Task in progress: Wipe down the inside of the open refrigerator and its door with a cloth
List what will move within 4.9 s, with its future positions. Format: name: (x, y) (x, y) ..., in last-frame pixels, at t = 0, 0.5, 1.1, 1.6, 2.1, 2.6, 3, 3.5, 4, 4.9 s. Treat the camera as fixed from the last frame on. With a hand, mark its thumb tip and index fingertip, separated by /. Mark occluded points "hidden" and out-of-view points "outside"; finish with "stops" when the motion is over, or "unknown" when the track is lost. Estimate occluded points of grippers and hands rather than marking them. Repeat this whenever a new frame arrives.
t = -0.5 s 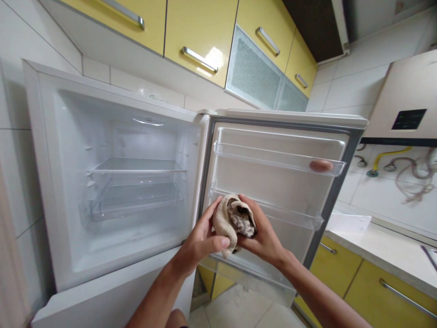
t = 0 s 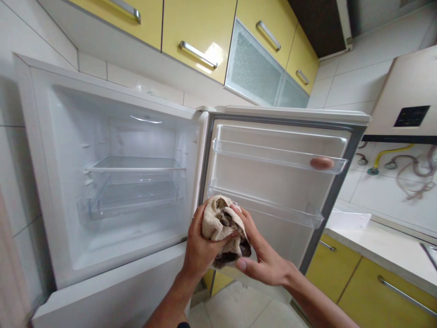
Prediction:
beige patterned cloth: (224, 228) (246, 227) (313, 195) (285, 180) (230, 167) (238, 151) (355, 156) (298, 128) (249, 143) (271, 145)
left hand: (236, 229)/(214, 200) (266, 270)/(236, 202) (233, 196)/(233, 182) (248, 200)/(246, 199) unknown
right hand: (235, 269)/(234, 209) (235, 245)/(245, 205) (326, 191)/(319, 183) (293, 176)/(288, 172) (242, 160)/(234, 159) (234, 162)/(239, 147) (336, 167)/(365, 140) (295, 141)/(302, 110) (242, 143)/(238, 143) (264, 141)/(258, 144)

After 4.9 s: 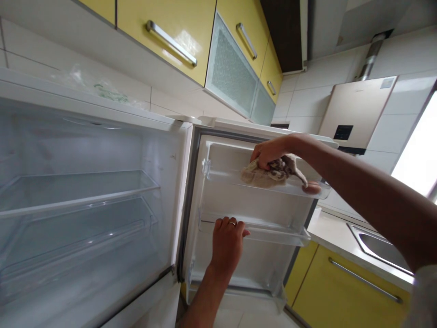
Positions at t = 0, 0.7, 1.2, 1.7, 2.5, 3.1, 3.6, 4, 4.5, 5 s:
beige patterned cloth: (270, 171) (253, 164) (219, 157) (236, 137) (325, 162) (347, 185) (355, 216) (256, 187) (170, 192) (209, 214)
right hand: (262, 166)/(255, 169) (258, 166)/(247, 156) (227, 156)/(217, 146) (247, 143)/(236, 124) (341, 160)/(324, 153) (354, 183)/(349, 169) (347, 217)/(369, 204) (255, 200)/(248, 195) (175, 204)/(167, 202) (216, 231)/(215, 218)

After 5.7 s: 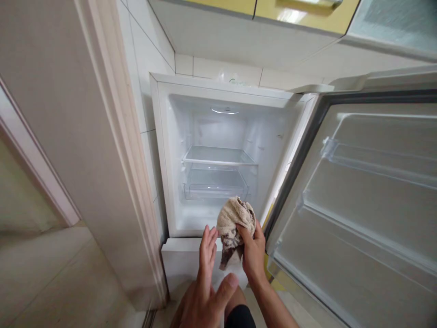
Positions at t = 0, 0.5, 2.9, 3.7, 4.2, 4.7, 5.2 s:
beige patterned cloth: (235, 226) (192, 223) (239, 210) (236, 213) (235, 216) (204, 215) (195, 214)
left hand: (223, 270)/(208, 227) (193, 231)/(193, 224) (241, 213)/(239, 205) unknown
right hand: (239, 223)/(240, 215) (191, 266)/(188, 234) (233, 244)/(233, 230) (233, 244)/(232, 230) (233, 244)/(232, 231) (236, 245)/(233, 233) (236, 246)/(233, 238)

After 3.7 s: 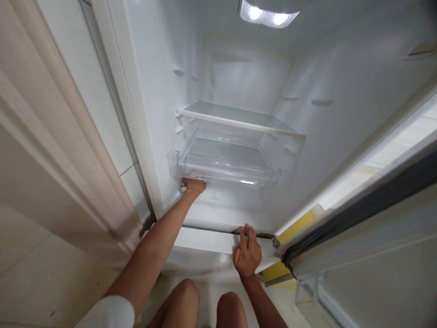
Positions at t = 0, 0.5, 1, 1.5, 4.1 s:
beige patterned cloth: (250, 203) (248, 206) (206, 200) (193, 196) (262, 204)

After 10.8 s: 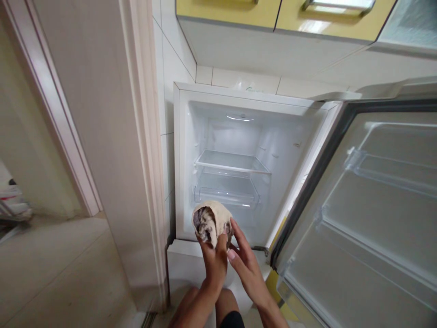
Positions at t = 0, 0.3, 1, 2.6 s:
beige patterned cloth: (212, 223) (230, 219) (234, 225) (239, 205)
right hand: (228, 251)/(232, 223) (237, 242)/(243, 209) (252, 222)/(254, 216) (242, 206)/(249, 193)

